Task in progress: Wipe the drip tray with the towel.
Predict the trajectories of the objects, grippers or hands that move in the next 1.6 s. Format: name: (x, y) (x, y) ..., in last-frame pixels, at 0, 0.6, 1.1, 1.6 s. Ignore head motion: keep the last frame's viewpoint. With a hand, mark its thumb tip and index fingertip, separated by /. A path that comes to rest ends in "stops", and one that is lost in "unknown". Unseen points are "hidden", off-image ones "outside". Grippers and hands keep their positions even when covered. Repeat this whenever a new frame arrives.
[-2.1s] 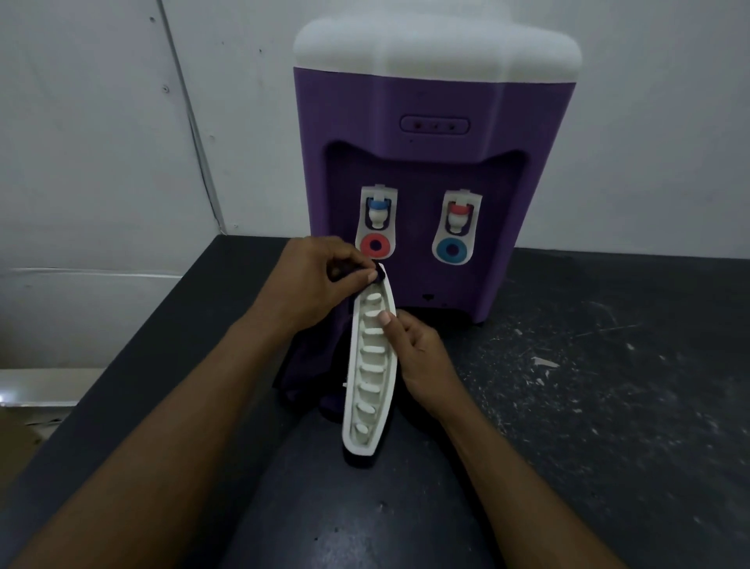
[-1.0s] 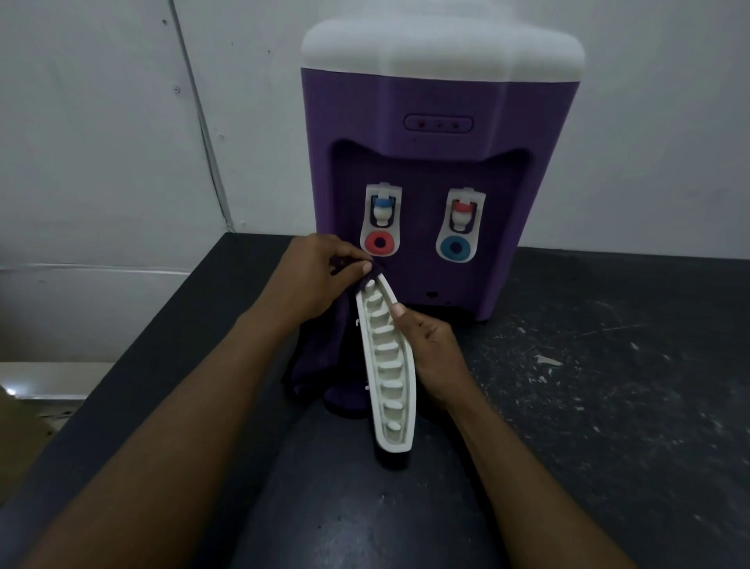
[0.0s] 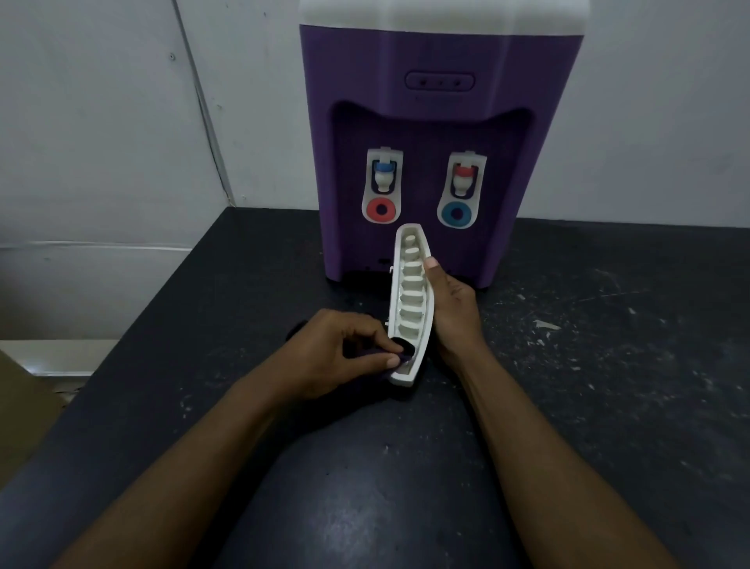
white plastic drip tray: (411, 304) (406, 298) (406, 303) (377, 289)
purple and black towel: (357, 358) (310, 348) (367, 326) (346, 353)
left hand: (394, 359)/(400, 350) (418, 312)/(410, 316) (365, 260)/(377, 270) (357, 244)/(387, 267)
right hand: (426, 262)/(403, 278) (431, 258)/(395, 285) (427, 256)/(397, 274) (404, 274)/(396, 261)

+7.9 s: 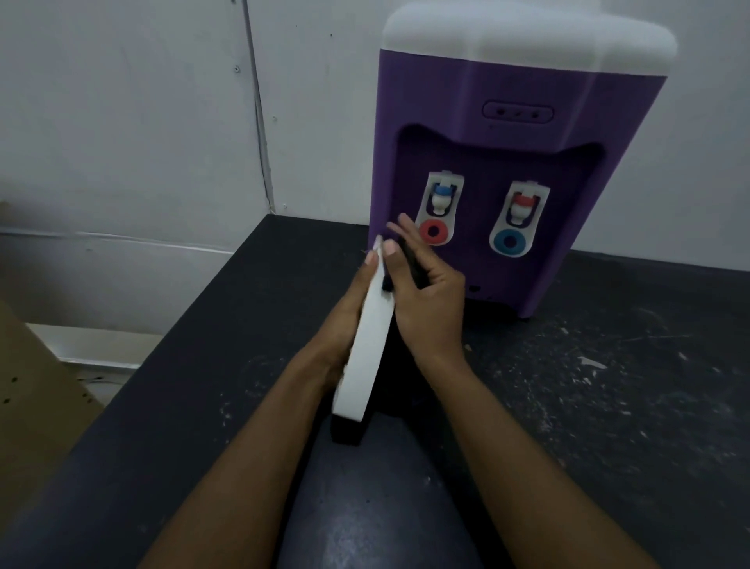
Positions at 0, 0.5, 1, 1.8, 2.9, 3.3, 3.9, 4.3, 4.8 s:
white plastic drip tray: hidden hidden (306, 281) (341, 275) (349, 282) (353, 286) (342, 313) (355, 313) (354, 338)
purple and black towel: (396, 358) (363, 323) (361, 349) (372, 336) (352, 304) (371, 318) (367, 350) (391, 352) (394, 349)
right hand: (388, 249)/(389, 227) (338, 290)/(337, 258) (320, 352)/(317, 318) (363, 308)/(342, 299) (352, 295)/(351, 255) (373, 268)/(365, 245) (348, 273)/(344, 252) (389, 222)/(383, 201) (382, 246)/(388, 225)

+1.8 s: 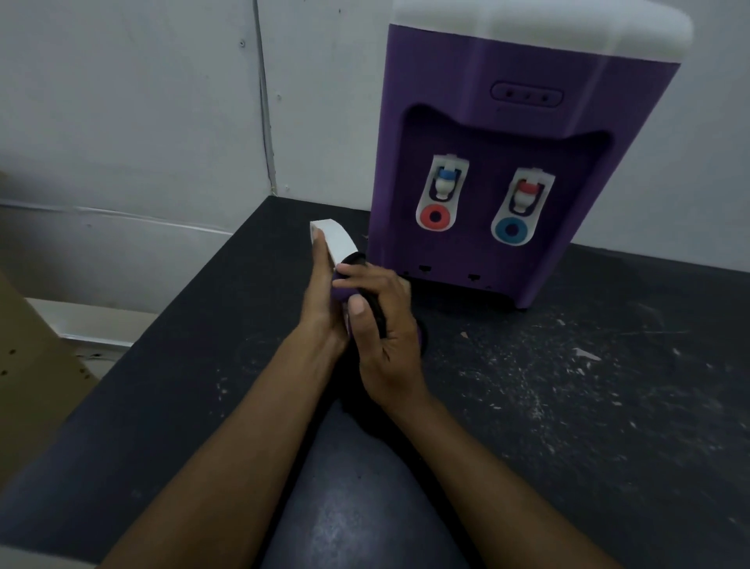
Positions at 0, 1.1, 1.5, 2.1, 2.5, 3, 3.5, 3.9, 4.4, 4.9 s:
white plastic drip tray: (341, 256) (349, 262) (352, 265) (340, 290) (354, 293) (352, 318) (353, 322) (353, 314) (342, 307) (350, 310)
purple and black towel: (369, 317) (350, 283) (369, 297) (364, 328) (388, 332) (390, 331) (393, 333) (395, 334) (378, 351) (382, 349)
left hand: (322, 232)/(368, 264) (323, 207)/(359, 267) (336, 219)/(373, 262) (346, 230)/(374, 251) (366, 213)/(391, 257) (379, 217)/(401, 268) (386, 235)/(404, 277) (373, 227)/(392, 285) (350, 226)/(380, 264) (360, 227)/(390, 263)
right hand: (361, 289)/(340, 279) (351, 273)/(352, 233) (373, 246)/(366, 223) (348, 251)/(345, 229) (391, 201)/(385, 181) (383, 227)/(390, 206) (398, 234)/(398, 217) (385, 239)/(388, 229) (351, 287)/(353, 271) (353, 273)/(372, 278)

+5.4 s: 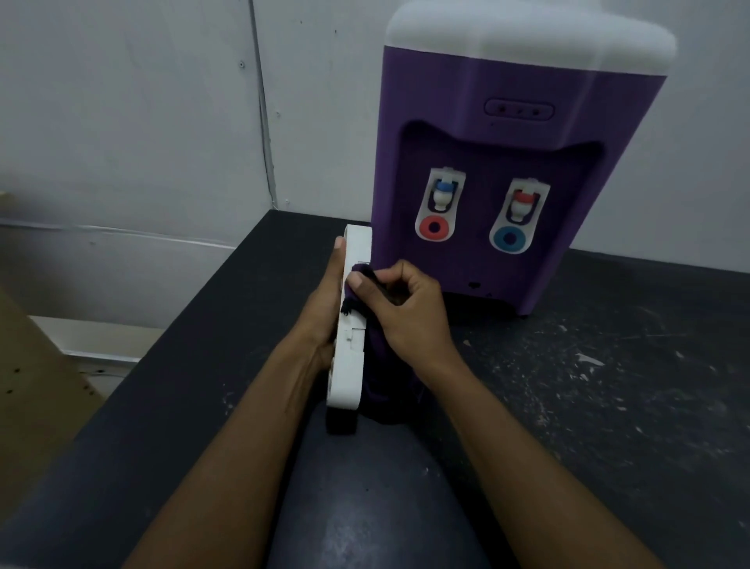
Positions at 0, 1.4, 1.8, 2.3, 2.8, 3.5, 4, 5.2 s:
white plastic drip tray: (352, 319) (302, 290) (313, 291) (341, 295) (360, 299) (334, 292) (382, 267) (384, 276)
purple and black towel: (384, 358) (358, 373) (364, 372) (369, 375) (383, 353) (384, 367) (422, 349) (407, 339)
left hand: (347, 238)/(388, 268) (257, 237)/(306, 262) (282, 238)/(326, 266) (350, 257)/(366, 274) (362, 273)/(381, 294) (284, 262)/(324, 258) (349, 247)/(363, 250) (359, 256)/(365, 262)
right hand: (353, 281)/(368, 289) (329, 348)/(359, 339) (340, 347)/(354, 332) (366, 322)/(378, 329) (349, 345)/(386, 325) (406, 299)/(404, 314) (476, 281)/(475, 272) (423, 298)/(431, 264)

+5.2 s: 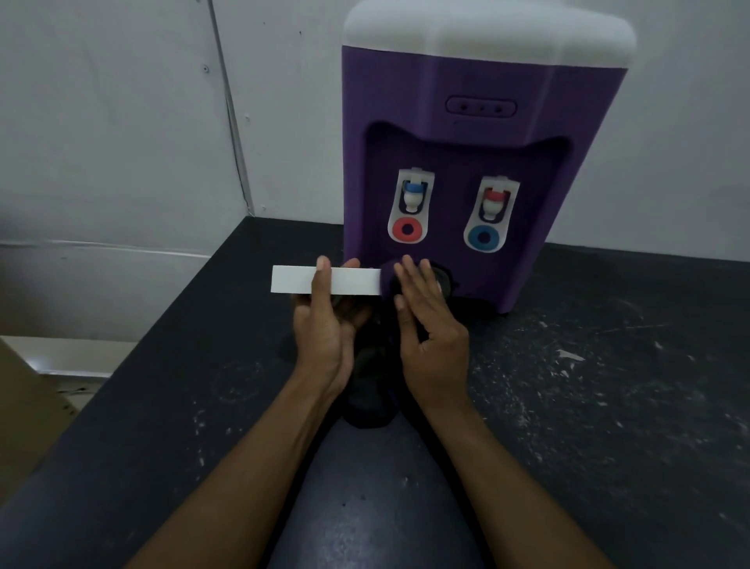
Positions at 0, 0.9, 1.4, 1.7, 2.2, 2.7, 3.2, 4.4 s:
white plastic drip tray: (357, 282) (370, 281) (387, 286) (388, 290) (349, 279) (354, 293) (435, 288) (429, 300)
purple and black towel: (381, 346) (383, 340) (390, 315) (371, 330) (382, 363) (383, 372) stops
left hand: (330, 263)/(339, 268) (318, 263)/(358, 269) (326, 270)/(385, 273) (314, 271)/(373, 272) (282, 262)/(320, 268) (291, 261)/(332, 267) (348, 265)/(344, 243) (409, 343)/(341, 247)
right hand: (398, 302)/(404, 267) (398, 299)/(404, 264) (365, 307)/(365, 271) (365, 311)/(348, 278) (425, 311)/(421, 284) (378, 315)/(379, 270) (434, 311)/(427, 278) (430, 315)/(418, 295)

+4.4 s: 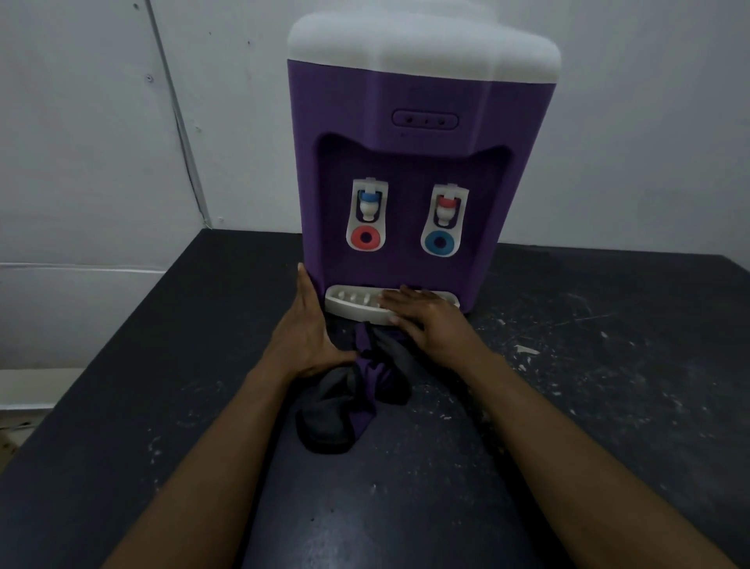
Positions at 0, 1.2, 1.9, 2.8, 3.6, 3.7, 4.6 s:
white plastic drip tray: (390, 306) (423, 309) stops
purple and black towel: (352, 387) (359, 323) (327, 256) (350, 293) (358, 228) (346, 239) (360, 302)
left hand: (373, 350)/(301, 257) (350, 185)/(363, 201) (260, 52)/(255, 122) (348, 198)/(370, 175) (310, 101)/(337, 115) (323, 94)/(350, 101) (290, 173)/(346, 212)
right hand: (394, 320)/(382, 300) (375, 222)/(384, 210) (428, 192)/(416, 181) (359, 187)/(387, 224) (445, 101)/(441, 83) (441, 124)/(408, 126) (415, 206)/(365, 207)

